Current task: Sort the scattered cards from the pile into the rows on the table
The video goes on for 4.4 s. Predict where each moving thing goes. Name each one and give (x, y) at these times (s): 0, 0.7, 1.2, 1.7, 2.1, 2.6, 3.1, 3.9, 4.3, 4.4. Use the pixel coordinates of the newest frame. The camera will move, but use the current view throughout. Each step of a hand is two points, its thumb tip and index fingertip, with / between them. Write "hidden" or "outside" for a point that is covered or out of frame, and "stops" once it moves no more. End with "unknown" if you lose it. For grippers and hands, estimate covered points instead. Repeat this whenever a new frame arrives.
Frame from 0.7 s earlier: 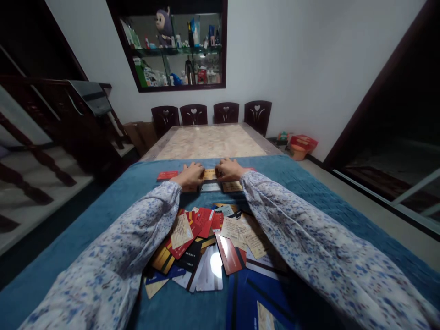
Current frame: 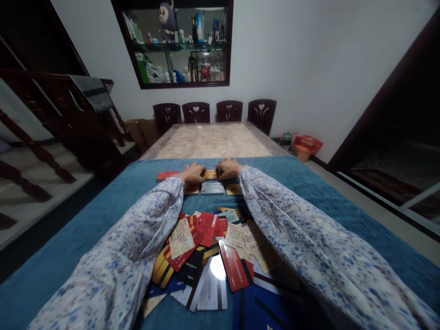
left hand: (201, 180)/(205, 176) (202, 180)/(203, 179) (201, 180)/(203, 179) (200, 180)/(203, 179) (200, 180)/(203, 179) (201, 178)/(205, 172) (206, 175)/(208, 179) (245, 214)/(247, 215) (283, 245)/(283, 244) (291, 255)/(288, 253)
right hand: (220, 179)/(217, 174) (220, 181)/(216, 175) (220, 180)/(216, 176) (218, 182)/(215, 176) (218, 182)/(214, 175) (217, 179)/(214, 167) (231, 170)/(230, 171) (272, 198)/(269, 201) (284, 211)/(282, 214) (287, 214)/(284, 217)

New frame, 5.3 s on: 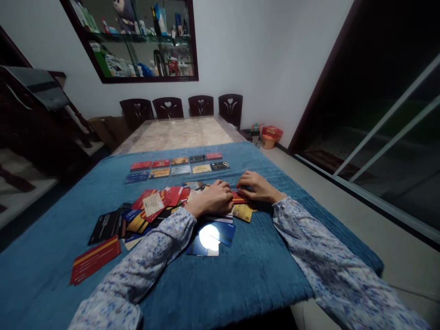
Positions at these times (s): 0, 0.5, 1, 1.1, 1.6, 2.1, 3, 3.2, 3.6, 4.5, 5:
red card with yellow stripes: (238, 196) (231, 188) (228, 185) (227, 184) (228, 183) (227, 182) (227, 175) (226, 171) (220, 164) (214, 155) (213, 155)
left hand: (232, 201)/(229, 204) (223, 190)/(221, 192) (219, 189)/(222, 186) (219, 188)/(223, 183) (217, 188)/(223, 177) (214, 186)/(222, 177) (216, 182)/(220, 172) (214, 179)/(219, 170) (212, 171)/(214, 165) (208, 160)/(209, 157) (207, 160)/(208, 159)
right hand: (238, 190)/(237, 192) (236, 189)/(233, 190) (236, 186)/(231, 181) (237, 185)/(231, 179) (237, 185)/(230, 178) (236, 184)/(229, 175) (235, 181)/(230, 169) (233, 178)/(228, 167) (229, 169)/(225, 163) (223, 158)/(219, 156) (220, 159)/(217, 156)

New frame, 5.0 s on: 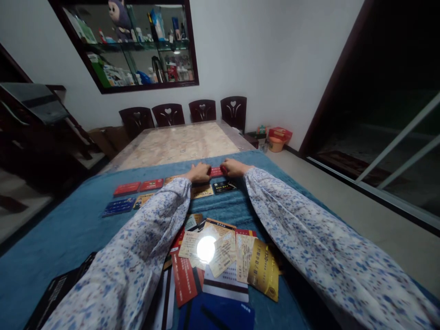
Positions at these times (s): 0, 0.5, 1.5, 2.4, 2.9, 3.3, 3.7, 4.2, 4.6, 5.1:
shiny yellow-gold card: (264, 269) (264, 269) (264, 269) (264, 269) (264, 269) (261, 263) (254, 250) (254, 249) (252, 247) (253, 244)
left hand: (209, 177)/(210, 175) (209, 179)/(210, 176) (213, 178)/(215, 169) (235, 225)/(240, 211) (247, 255)/(246, 241) (257, 270)/(248, 243) (243, 246)/(240, 238) (251, 263)/(240, 247) (249, 266)/(238, 249) (243, 256)/(239, 243)
right hand: (225, 174)/(221, 171) (226, 174)/(219, 171) (231, 174)/(222, 166) (251, 204)/(245, 205) (258, 233)/(250, 229) (258, 245)/(248, 235) (261, 246)/(252, 235) (264, 254)/(253, 235) (260, 253)/(252, 231) (259, 251)/(254, 229)

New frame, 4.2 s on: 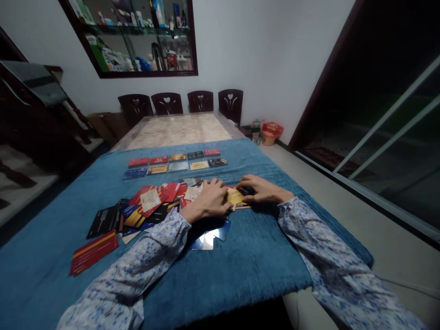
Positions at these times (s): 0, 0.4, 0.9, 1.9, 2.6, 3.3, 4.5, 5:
shiny yellow-gold card: (234, 196) (233, 195) (234, 194) (233, 191) (224, 189) (191, 174) (174, 155) (174, 155)
left hand: (232, 204)/(225, 197) (231, 206)/(224, 199) (227, 202)/(225, 196) (226, 199)/(223, 194) (218, 198)/(216, 191) (186, 183)/(186, 178) (171, 164)/(173, 158) (171, 163)/(172, 161)
right hand: (241, 201)/(236, 192) (239, 201)/(235, 190) (238, 200)/(236, 188) (240, 199)/(234, 188) (234, 196)/(229, 187) (204, 181)/(203, 174) (185, 161)/(185, 158) (183, 163)/(184, 159)

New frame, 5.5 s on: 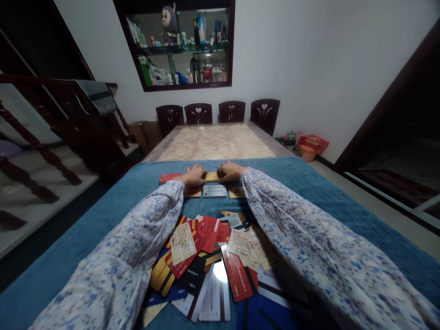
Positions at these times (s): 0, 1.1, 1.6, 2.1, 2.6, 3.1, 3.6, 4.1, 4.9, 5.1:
beige card with printed text: (256, 253) (256, 253) (256, 253) (256, 253) (256, 253) (256, 253) (256, 253) (300, 258) (295, 240) (293, 235)
left hand: (204, 182)/(206, 179) (204, 184)/(208, 177) (206, 177)/(210, 171) (219, 187)/(224, 185) (245, 214)/(249, 210) (278, 248)/(279, 239) (309, 282)/(286, 259) (287, 263)/(276, 252) (275, 236)/(272, 237) (272, 235)/(270, 232)
right hand: (220, 182)/(219, 178) (222, 182)/(220, 177) (225, 176)/(222, 173) (238, 182)/(236, 184) (265, 198)/(264, 202) (291, 231)/(284, 229) (292, 242)/(283, 237) (295, 244)/(284, 238) (293, 231)/(282, 227) (292, 227)/(285, 228)

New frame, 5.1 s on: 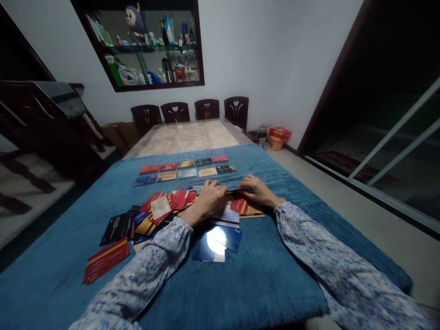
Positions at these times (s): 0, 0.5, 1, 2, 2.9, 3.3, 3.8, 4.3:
beige card with printed text: (233, 191) (233, 187) (232, 184) (227, 190) (226, 187) (227, 187) (227, 188) (219, 186)
left hand: (225, 196)/(225, 195) (221, 194)/(225, 192) (219, 192)/(223, 190) (216, 193)/(224, 187) (215, 193)/(220, 188) (217, 195)/(220, 187) (217, 196)/(219, 186) (210, 193)/(211, 189)
right hand: (240, 190)/(237, 192) (241, 186)/(239, 188) (239, 183)/(236, 182) (234, 188)/(230, 185) (237, 190)/(230, 181) (236, 193)/(230, 180) (235, 194)/(230, 182) (229, 193)/(224, 183)

